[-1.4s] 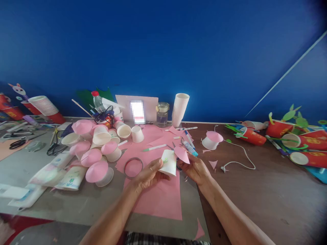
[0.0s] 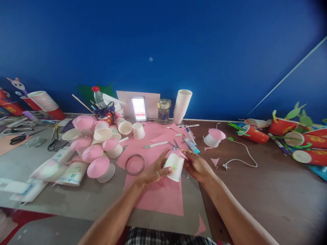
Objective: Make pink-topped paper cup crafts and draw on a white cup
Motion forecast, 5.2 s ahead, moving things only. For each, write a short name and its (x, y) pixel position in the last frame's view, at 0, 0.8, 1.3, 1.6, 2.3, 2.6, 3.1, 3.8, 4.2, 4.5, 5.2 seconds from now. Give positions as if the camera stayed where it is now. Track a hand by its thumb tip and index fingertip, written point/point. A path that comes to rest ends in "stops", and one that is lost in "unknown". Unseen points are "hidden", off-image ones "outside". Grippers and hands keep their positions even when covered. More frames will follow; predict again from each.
white paper cup: (174, 167) (163, 151) (164, 155) (170, 159) (167, 159) (167, 159) (166, 156) stops
pink paper cone: (179, 153) hidden hidden (163, 144) stops
glue stick with turquoise base: (192, 146) (191, 144) (194, 145) (195, 144) (190, 154) (187, 151) (181, 158) (175, 163) stops
left hand: (173, 168)/(171, 148) (158, 147)/(164, 148) (164, 156)/(160, 142) (170, 165)/(169, 150) (169, 167)/(167, 150) (172, 168)/(165, 147) (180, 185)/(171, 154) (172, 168)/(171, 161) (170, 167)/(169, 162) stops
right hand: (182, 151)/(180, 151) (194, 148)/(194, 143) (196, 145)/(196, 141) (206, 140)/(201, 142) (200, 142)/(193, 148) (194, 147)/(190, 146) (190, 157)/(184, 153) (183, 153)/(183, 169) (183, 160)/(180, 167) (186, 159)/(179, 161) (188, 151)/(179, 167)

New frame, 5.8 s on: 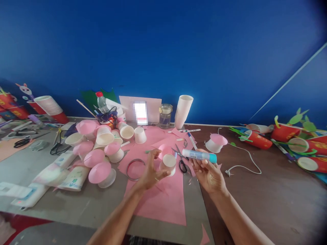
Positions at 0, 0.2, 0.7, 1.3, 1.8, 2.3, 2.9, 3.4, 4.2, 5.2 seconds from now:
white paper cup: (169, 164) (169, 164) (171, 166) (175, 168) (173, 167) (173, 167) (172, 166) (170, 163) stops
glue stick with turquoise base: (199, 156) (200, 156) (194, 161) (191, 162) (194, 162) (192, 165) (190, 168) (191, 167) (190, 168) (192, 163)
left hand: (170, 172)/(161, 152) (175, 175)/(164, 154) (172, 167)/(170, 158) (169, 164)/(176, 158) (173, 172)/(176, 161) (173, 170)/(176, 159) (177, 171)/(173, 160) (174, 172)/(169, 156) (168, 168)/(168, 155) (168, 167)/(168, 155)
right hand: (203, 158)/(199, 151) (206, 155)/(199, 154) (195, 163)/(193, 157) (195, 163)/(191, 156) (195, 163)/(193, 155) (195, 167)/(191, 160) (188, 170)/(185, 162) (189, 167)/(185, 162) (184, 169)/(184, 168) (189, 162)/(187, 161)

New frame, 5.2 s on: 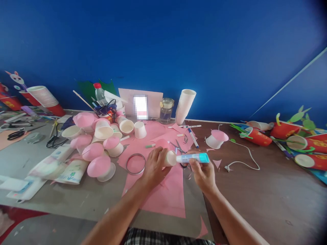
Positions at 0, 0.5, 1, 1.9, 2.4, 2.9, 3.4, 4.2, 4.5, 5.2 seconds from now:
white paper cup: (170, 159) (169, 160) (171, 161) (172, 163) (171, 167) (171, 163) (171, 168) (174, 168) (170, 160) (169, 159)
glue stick with turquoise base: (193, 158) (190, 161) (192, 159) (186, 160) (187, 164) (188, 162) (187, 165) (192, 155) (191, 155) (183, 169)
left hand: (168, 162)/(168, 150) (164, 162)/(167, 150) (170, 165)/(171, 153) (172, 170)/(174, 157) (172, 173)/(176, 159) (172, 169)/(175, 157) (172, 173)/(178, 159) (168, 167)/(175, 160) (166, 163)/(168, 150) (164, 164)/(166, 154)
right hand: (190, 157)/(187, 156) (183, 162)/(183, 162) (190, 157)/(188, 158) (182, 161)/(180, 155) (183, 166)/(179, 164) (183, 162)/(180, 157) (184, 167)/(180, 165) (186, 156)/(186, 157) (188, 153)/(186, 157) (177, 169)/(176, 164)

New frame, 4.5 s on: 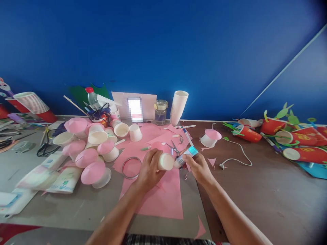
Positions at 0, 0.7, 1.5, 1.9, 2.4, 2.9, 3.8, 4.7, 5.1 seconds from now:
white paper cup: (166, 162) (166, 161) (163, 164) (163, 163) (165, 164) (166, 165) (164, 161) (173, 171) (175, 174)
glue stick with turquoise base: (186, 156) (178, 171) (188, 154) (187, 157) (186, 158) (194, 150) (176, 173) (187, 155) (189, 156)
left hand: (163, 165)/(164, 152) (161, 167)/(162, 156) (168, 165)/(165, 158) (166, 161)/(164, 155) (168, 163)/(167, 160) (171, 169)/(168, 157) (163, 166)/(163, 157) (168, 172)/(173, 161) (169, 172)/(176, 164)
right hand: (183, 154)/(181, 158) (172, 171)/(171, 165) (186, 153)/(184, 151) (188, 159)/(182, 153) (186, 159)/(180, 154) (195, 148)/(190, 147) (171, 172)/(168, 165) (189, 150)/(183, 154) (189, 151)/(185, 156)

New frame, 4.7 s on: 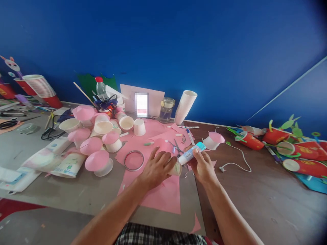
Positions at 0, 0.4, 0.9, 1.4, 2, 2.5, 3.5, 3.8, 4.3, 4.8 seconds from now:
white paper cup: (175, 167) (179, 171) (181, 171) (172, 154) (185, 163) (177, 160) (173, 159) (177, 159) stops
glue stick with turquoise base: (192, 153) (193, 155) (193, 155) (197, 150) (195, 149) (192, 153) (186, 153) (194, 147) (193, 151) (192, 150)
left hand: (170, 168)/(176, 158) (170, 168)/(179, 162) (174, 174)/(179, 163) (172, 160)/(169, 149) (171, 161)/(177, 162) (174, 160)/(172, 159) (165, 164)/(168, 158) (174, 165)/(170, 153) (163, 159)/(174, 155) (163, 161)/(172, 156)
right hand: (194, 149)/(187, 152) (194, 149)/(188, 155) (191, 151)/(188, 156) (204, 145)/(194, 147) (199, 147)/(189, 146) (191, 154)/(186, 152) (181, 153)/(180, 150) (195, 143)/(190, 148) (196, 148)/(188, 148) (194, 146)/(190, 151)

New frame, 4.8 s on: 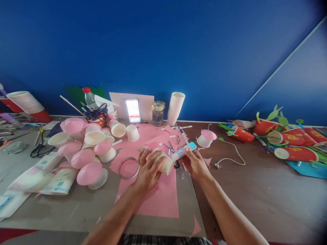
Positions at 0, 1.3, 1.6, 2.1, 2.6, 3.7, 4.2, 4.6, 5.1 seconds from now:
white paper cup: (166, 164) (164, 164) (158, 160) stops
pink paper cone: (154, 146) (154, 146) (154, 146) (154, 146) (142, 150) (140, 152) stops
glue stick with turquoise base: (184, 151) (189, 146) (188, 146) (183, 148) (183, 145) (163, 169) (160, 164) (161, 165) (162, 167)
left hand: (157, 165)/(165, 159) (163, 168)/(163, 156) (155, 169)/(159, 155) (153, 161)/(155, 154) (140, 151)/(139, 146) (165, 176)/(166, 163) (163, 168)/(162, 166) (165, 169)/(164, 171) (166, 171)/(163, 169)
right hand: (185, 147)/(183, 152) (191, 147)/(189, 144) (190, 147)/(189, 140) (184, 152)/(185, 144) (182, 151)/(184, 143) (171, 179)/(166, 167) (166, 177)/(168, 174) (167, 173)/(164, 177) (164, 176)/(168, 173)

